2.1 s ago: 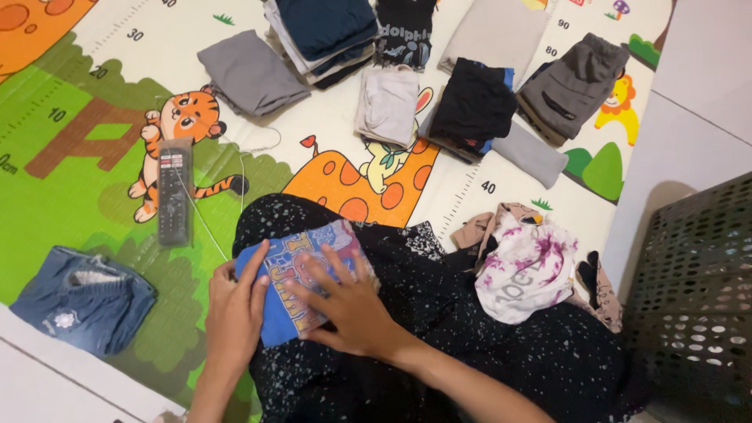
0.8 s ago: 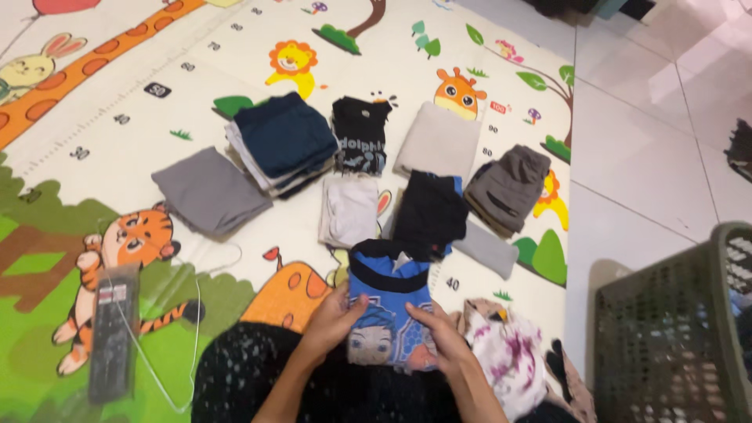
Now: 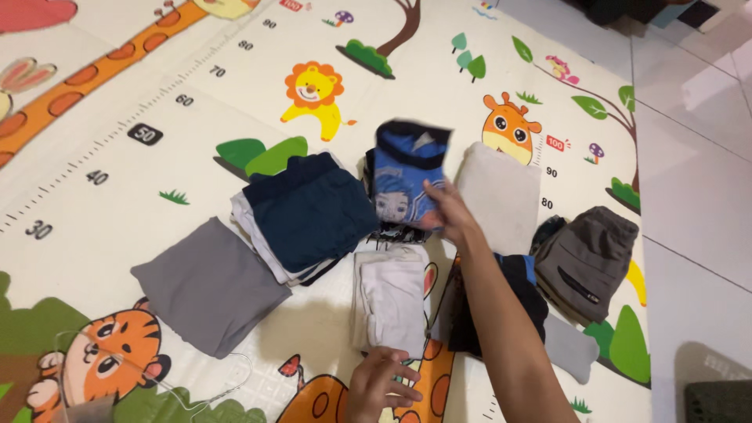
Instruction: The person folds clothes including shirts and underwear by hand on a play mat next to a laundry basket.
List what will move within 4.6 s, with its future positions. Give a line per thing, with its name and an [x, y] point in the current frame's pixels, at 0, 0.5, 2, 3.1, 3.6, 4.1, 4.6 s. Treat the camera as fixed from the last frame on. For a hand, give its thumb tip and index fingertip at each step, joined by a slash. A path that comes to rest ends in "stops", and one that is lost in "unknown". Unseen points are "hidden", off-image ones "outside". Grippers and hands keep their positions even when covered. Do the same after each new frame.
blue cartoon-print shirt: [410, 175] [400, 187] [455, 243] stops
left hand: [393, 353]/[403, 359] [394, 354]/[403, 360] [423, 413]/[425, 406] outside outside outside outside
right hand: [428, 189]/[426, 181] [420, 197]/[430, 171] outside outside outside outside outside

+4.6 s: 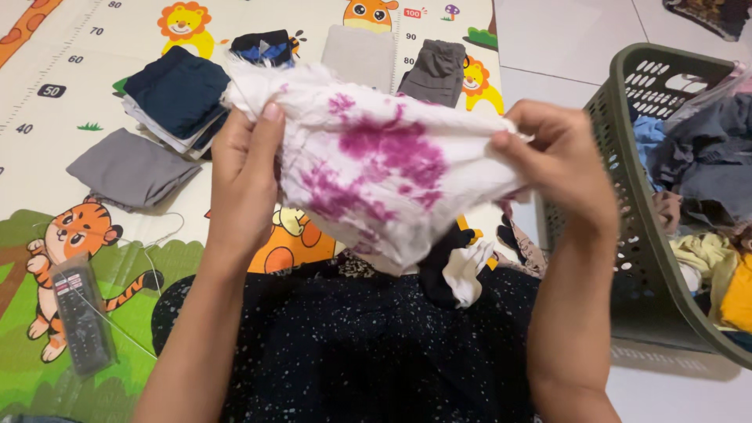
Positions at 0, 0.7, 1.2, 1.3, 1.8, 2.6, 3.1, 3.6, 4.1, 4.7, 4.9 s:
white and purple tie-dye shirt: [370, 162] [332, 235] [325, 230] [324, 229] [329, 233] [320, 233] [386, 278] [369, 256] [363, 224] [387, 170] [375, 195]
left hand: [274, 106]/[297, 103] [282, 229]/[248, 218] [376, 309]/[368, 290] [381, 313]/[374, 294] [363, 278]/[369, 285] [340, 246]/[344, 246] [475, 381]/[478, 365] [332, 215]/[337, 212] [311, 209]/[296, 197] [373, 316]/[382, 306] [383, 310]/[399, 296]
right hand: [496, 125]/[494, 139] [394, 195]/[395, 191] [397, 317]/[397, 300] [397, 301]/[397, 293] [401, 266]/[395, 260] [397, 288]/[389, 279] [367, 321]/[361, 323] [354, 241]/[350, 248] [437, 139]/[359, 158] [587, 65]/[428, 4] [467, 196]/[375, 96]

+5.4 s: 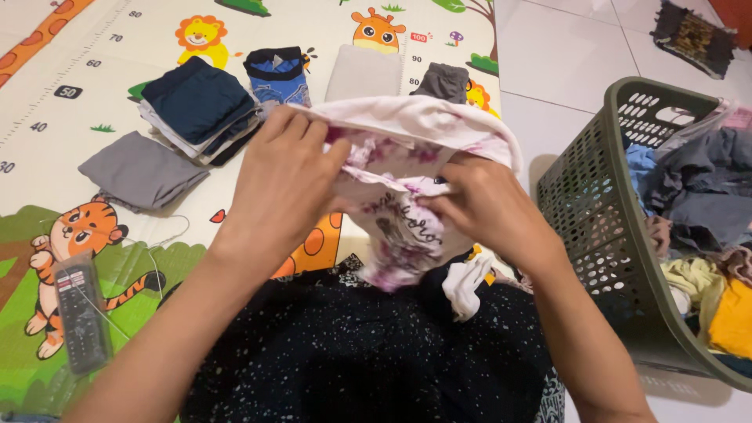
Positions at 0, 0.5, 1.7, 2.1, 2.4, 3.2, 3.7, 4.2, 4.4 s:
white and purple tie-dye shirt: [405, 182] [388, 248] [381, 227] [351, 222] [355, 219] [340, 222] [373, 224] [363, 225] [369, 224]
left hand: [357, 197]/[325, 151] [352, 211]/[335, 211] [378, 176]/[376, 167] [322, 151]/[315, 193] [340, 153]/[346, 189] [359, 187]/[369, 181] [396, 205]/[385, 212] [348, 187]/[347, 161] [346, 184]/[340, 158]
right hand: [427, 208]/[434, 185] [435, 158]/[431, 139] [388, 237]/[383, 219] [423, 170]/[415, 118] [370, 219]/[371, 177] [410, 176]/[397, 179] [360, 220]/[352, 213] [382, 239]/[363, 219] [406, 244]/[393, 235]

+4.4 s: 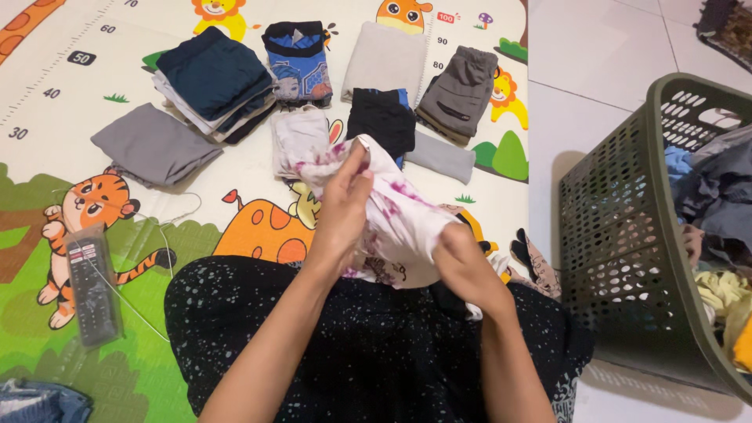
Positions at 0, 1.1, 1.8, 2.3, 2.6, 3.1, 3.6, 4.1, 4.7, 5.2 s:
white and purple tie-dye shirt: [390, 217] [436, 221] [492, 241] [502, 214] [506, 220] [513, 218] [488, 191] [452, 202] [464, 218] [341, 310]
left hand: [370, 176]/[365, 148] [329, 178]/[339, 159] [427, 215]/[422, 224] [416, 232]/[400, 227] [452, 255]/[456, 243] [482, 282]/[463, 246] [367, 167]/[368, 161] [389, 168]/[374, 152] [406, 173]/[392, 167] [238, 376]/[251, 372]
right hand: [428, 241]/[413, 230] [539, 141]/[516, 151] [700, 135]/[652, 155] [597, 115]/[589, 125] [601, 127]/[578, 145] [635, 114]/[598, 147] [644, 103]/[638, 98] [591, 134]/[597, 128] [596, 141]/[610, 129] [327, 144]/[335, 140]

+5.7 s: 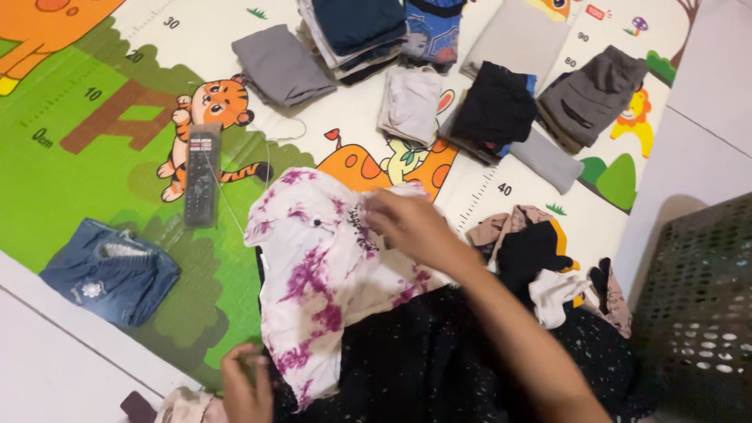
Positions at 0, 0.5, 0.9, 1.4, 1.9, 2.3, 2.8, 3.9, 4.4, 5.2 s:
white and purple tie-dye shirt: [329, 268] [333, 260] [362, 297] [344, 266] [339, 263] [360, 262] [390, 243] [334, 280] [368, 223] [427, 161]
left hand: [259, 359]/[248, 348] [287, 361]/[309, 339] [273, 365]/[279, 340] [243, 238]/[245, 239] [264, 225]/[256, 230] [280, 279]/[288, 274] [389, 283]/[351, 227] [259, 314]/[274, 331] [272, 239]/[288, 206] [397, 154]/[396, 154]
right hand: [368, 223]/[367, 213] [445, 288]/[438, 265] [510, 321]/[491, 310] [449, 212]/[450, 204] [434, 266]/[423, 285] [433, 244]/[419, 241] [466, 223]/[459, 208] [334, 349]/[306, 306] [397, 241]/[384, 249] [443, 170]/[438, 159]

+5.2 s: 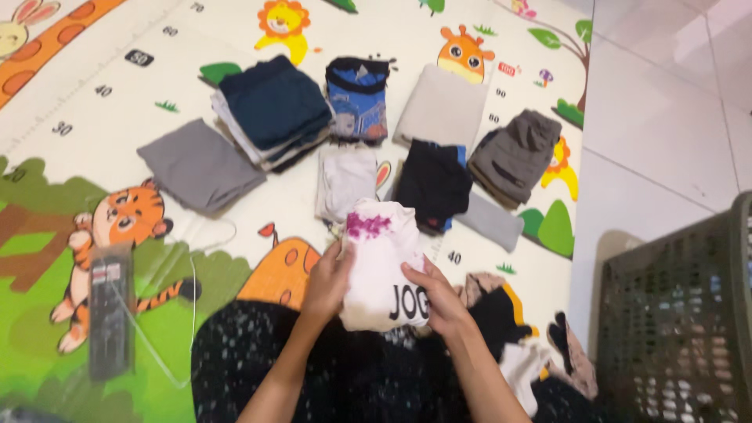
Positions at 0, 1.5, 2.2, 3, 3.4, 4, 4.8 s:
white and purple tie-dye shirt: [384, 266] [366, 98] [366, 86] stops
black garment with yellow and white parts: [503, 333] [503, 333] [503, 333] [503, 333] [490, 312] [515, 332] [457, 332]
left hand: [351, 250]/[350, 244] [367, 245]/[365, 243] [366, 240]/[367, 241] [403, 293]/[405, 290] [412, 307]/[417, 304] [469, 371]/[459, 298] [444, 272]/[435, 279]
right hand: [402, 266]/[395, 247] [345, 107]/[351, 79] [371, 144]/[370, 122] [438, 324]/[445, 312] [459, 326]/[488, 319] [597, 340]/[566, 308] [509, 361]/[528, 337]

